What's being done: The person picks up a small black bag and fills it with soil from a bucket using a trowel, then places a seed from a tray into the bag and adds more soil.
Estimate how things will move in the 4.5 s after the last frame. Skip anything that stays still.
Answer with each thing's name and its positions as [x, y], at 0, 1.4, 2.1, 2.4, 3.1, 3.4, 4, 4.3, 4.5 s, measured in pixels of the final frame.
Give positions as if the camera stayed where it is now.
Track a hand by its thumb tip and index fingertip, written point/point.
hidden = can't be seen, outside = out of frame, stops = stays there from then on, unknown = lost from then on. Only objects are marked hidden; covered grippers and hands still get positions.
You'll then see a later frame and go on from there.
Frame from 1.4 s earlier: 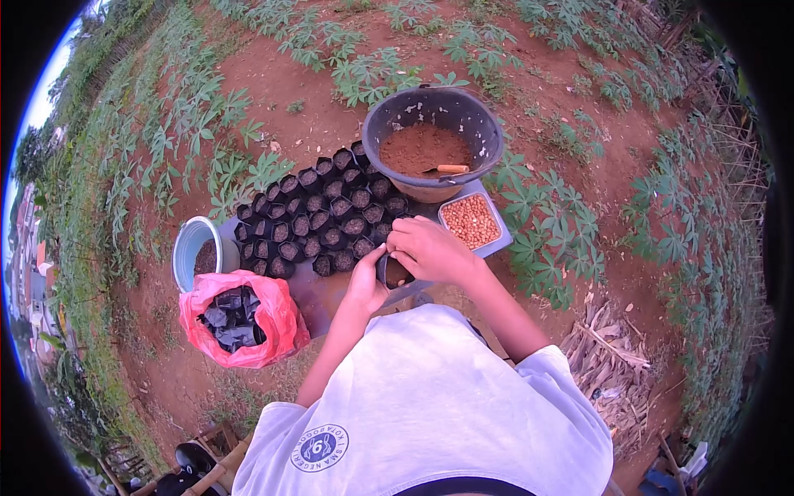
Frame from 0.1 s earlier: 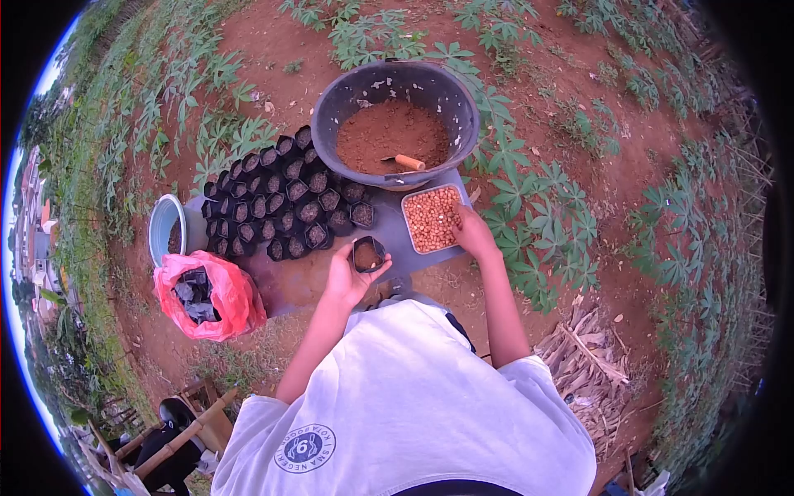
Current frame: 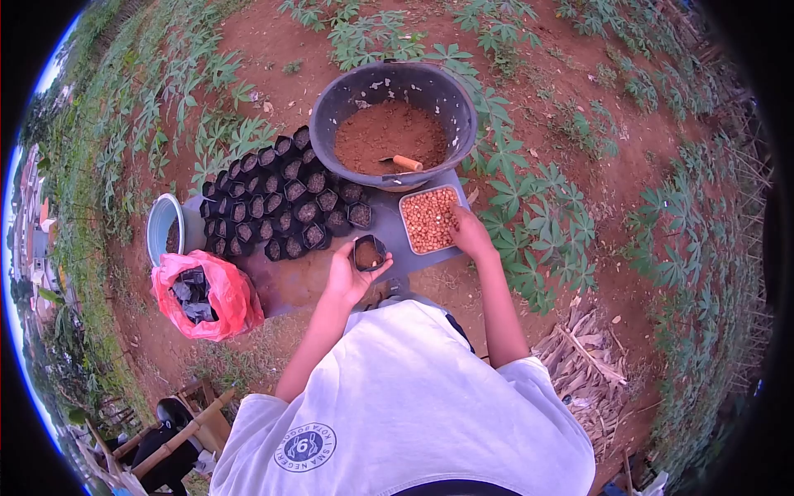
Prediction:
small black planting bag: [367, 253] [369, 257] [363, 251] [365, 250] [369, 248] [370, 248] [358, 251] [352, 252] [342, 248]
right hand: [454, 227]/[454, 204] [438, 221]/[437, 208] [446, 212]/[440, 213] [446, 213]/[443, 217] [441, 216]/[443, 211] [435, 221]/[436, 211] [437, 235]/[434, 225] [439, 232]/[437, 226] [446, 232]/[444, 224]

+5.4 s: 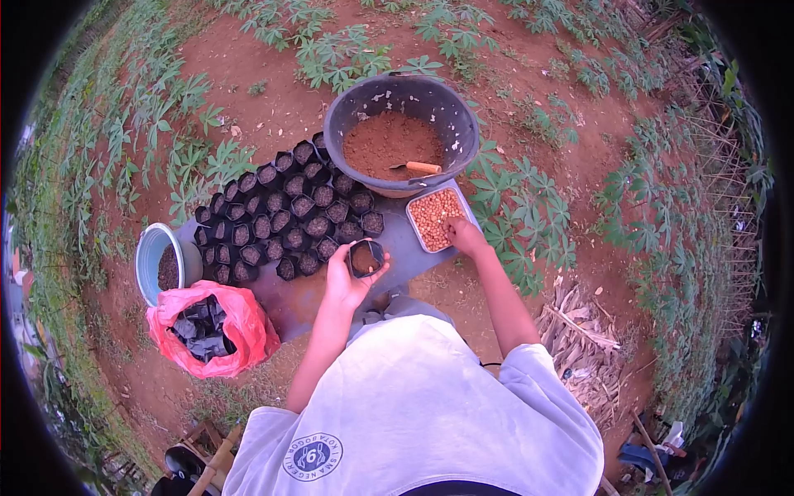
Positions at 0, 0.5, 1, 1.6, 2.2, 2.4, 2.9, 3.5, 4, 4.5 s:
small black planting bag: [384, 250] [386, 248] [428, 242] [434, 243] [401, 270] [393, 263] [398, 259] [403, 255] [410, 254] [424, 250]
trowel with wooden handle: [416, 166] [416, 166] [416, 166] [416, 166] [416, 166] [416, 166] [416, 166] [422, 156] [452, 151] [459, 166]
small pale seed: hidden [447, 215] [467, 223] [437, 249] [411, 272] [405, 266] [409, 262] [413, 260] [421, 258] [435, 255]
right hand: [450, 232]/[449, 230] [447, 216]/[447, 220] [471, 223]/[466, 217] [463, 240]/[454, 228] [464, 201]/[455, 189] [462, 173]/[455, 153] [446, 177]/[434, 155] [447, 153]/[441, 148] [497, 147]/[491, 143] [503, 176]/[496, 170]

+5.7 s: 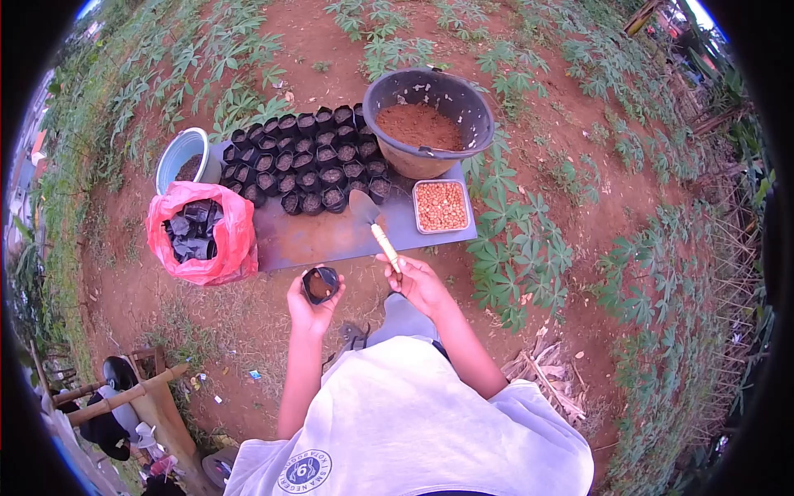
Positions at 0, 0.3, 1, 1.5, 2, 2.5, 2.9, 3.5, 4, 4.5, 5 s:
small black planting bag: [320, 284] [287, 316] [215, 257] [167, 230] [137, 234] [144, 224] [148, 224] [147, 223] [141, 226] [138, 206] [156, 178]
trowel with wooden handle: [377, 231] [320, 249] [250, 171] [202, 168] [157, 165] [175, 168] [185, 172] [182, 175] [174, 172] [170, 160] [156, 144]
small pale seed: [328, 293] [294, 323] hidden hidden hidden hidden hidden hidden hidden hidden hidden
left hand: [303, 274]/[322, 267] [270, 309]/[287, 300] [200, 255]/[211, 242] [156, 229]/[166, 217] [129, 232]/[137, 222] [137, 222]/[145, 213] [140, 221]/[149, 213] [139, 222]/[148, 213] [132, 225]/[140, 215] [131, 204]/[139, 196] [146, 179]/[155, 174]
right hand: [402, 260]/[383, 254] [349, 283]/[333, 274] [270, 198]/[261, 195] [217, 179]/[216, 183] [168, 167]/[169, 159] [183, 170]/[186, 166] [195, 173]/[196, 171] [193, 170]/[196, 170] [183, 168]/[188, 167] [181, 157]/[183, 156] [169, 139]/[169, 138]

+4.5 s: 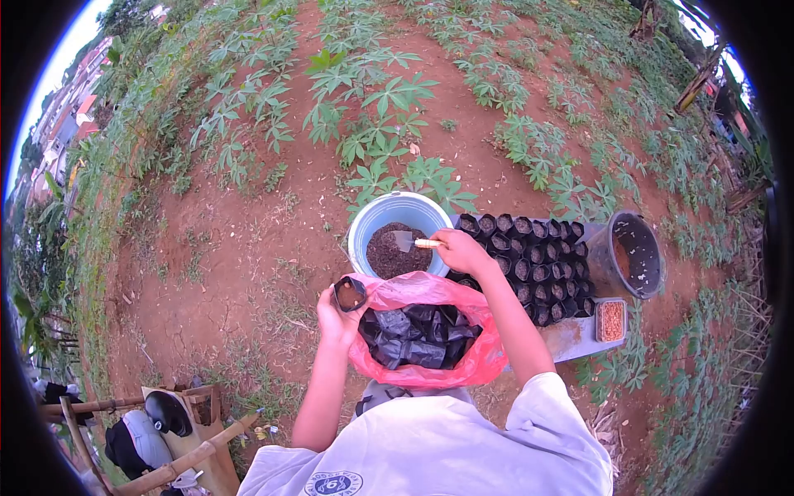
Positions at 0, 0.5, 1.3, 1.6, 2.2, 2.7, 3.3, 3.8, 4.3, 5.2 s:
small black planting bag: [349, 294] [371, 255] [374, 245] [373, 245] [364, 236] [358, 235] [359, 238] [352, 241] [347, 243] [337, 240]
trowel with wooden handle: [417, 243] [439, 229] [401, 237] [394, 235] [416, 218] [410, 234] [413, 242] [404, 244] [396, 250] [403, 252]
left hand: [330, 287]/[348, 278] [352, 251]/[366, 245] [361, 234]/[365, 234] [361, 233]/[365, 233] [348, 224]/[356, 219] [346, 223]/[351, 218] [345, 227]/[349, 224] [338, 229]/[344, 229] [333, 232]/[343, 231] [323, 227]/[330, 227]
right hand: [441, 246]/[435, 241] [469, 232]/[457, 225] [428, 251]/[424, 240] [416, 250]/[413, 235] [441, 240]/[438, 224] [430, 244]/[425, 232] [432, 247]/[430, 244] [426, 249]/[422, 245] [415, 254]/[411, 249] [417, 253]/[420, 251]

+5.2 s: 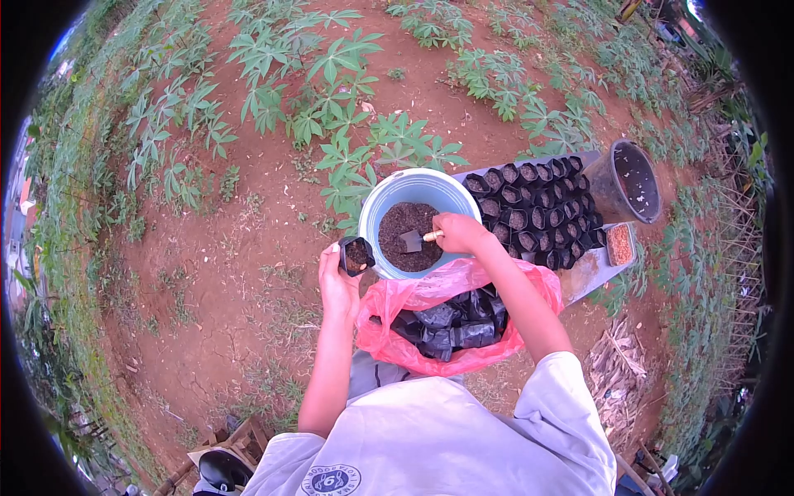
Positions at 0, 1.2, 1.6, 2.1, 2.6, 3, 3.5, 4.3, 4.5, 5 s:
small black planting bag: [356, 255] [395, 245] [391, 251] [389, 253] [383, 253] [374, 254] [372, 254] [368, 256] [365, 258] [361, 261]
trowel with wooden handle: [423, 238] [461, 236] [435, 245] [432, 245] [455, 212] [438, 220] [431, 218] [418, 223] [417, 225] [413, 234]
left hand: [334, 247]/[341, 243] [373, 241]/[376, 223] [373, 246]/[376, 233] [371, 247]/[374, 234] [356, 244]/[374, 235] [353, 246]/[365, 235] [351, 247]/[360, 235] [349, 249]/[356, 239] [346, 250]/[354, 239] [340, 255]/[351, 244]
right hand: [440, 235]/[441, 232] [491, 241]/[488, 234] [464, 250]/[466, 245] [461, 252]/[459, 243] [483, 224]/[480, 212] [459, 223]/[456, 217] [449, 225]/[445, 216] [439, 227]/[434, 220] [438, 229]/[434, 222] [435, 236]/[430, 230]

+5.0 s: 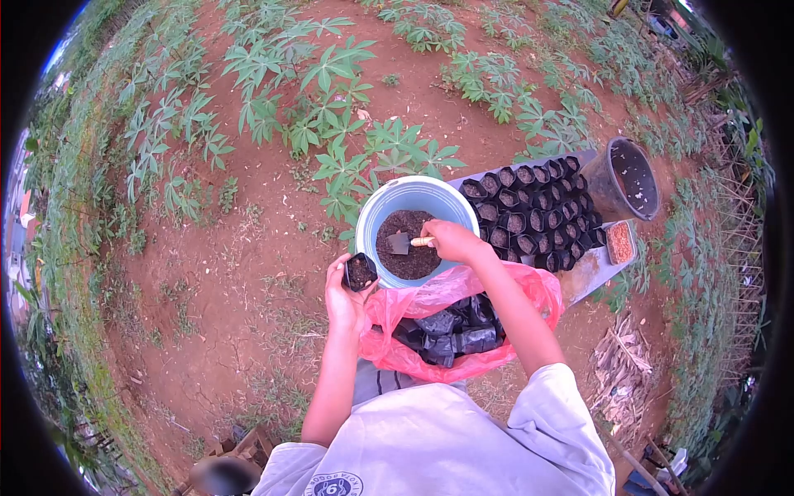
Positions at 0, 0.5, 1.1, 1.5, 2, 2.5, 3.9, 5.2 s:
small black planting bag: [360, 272] [354, 274] [367, 266] [380, 267] [381, 271] [382, 270] [351, 271] [354, 274]
trowel with wooden handle: [411, 242] [412, 245] [449, 243] [437, 265] [423, 268] [431, 266] [406, 259] [420, 261]
left hand: [339, 266]/[349, 254] [333, 270]/[344, 258] [346, 261]/[357, 249] [360, 263]/[368, 249] [365, 265]/[368, 253] [359, 263]/[364, 251] [329, 262]/[334, 253] [332, 266]/[338, 257]
right hand: [433, 244]/[428, 238] [434, 246]/[429, 241] [482, 249]/[470, 238] [478, 269]/[463, 258] [452, 277]/[449, 266] [462, 278]/[463, 267] [427, 270]/[425, 258] [452, 266]/[444, 260]

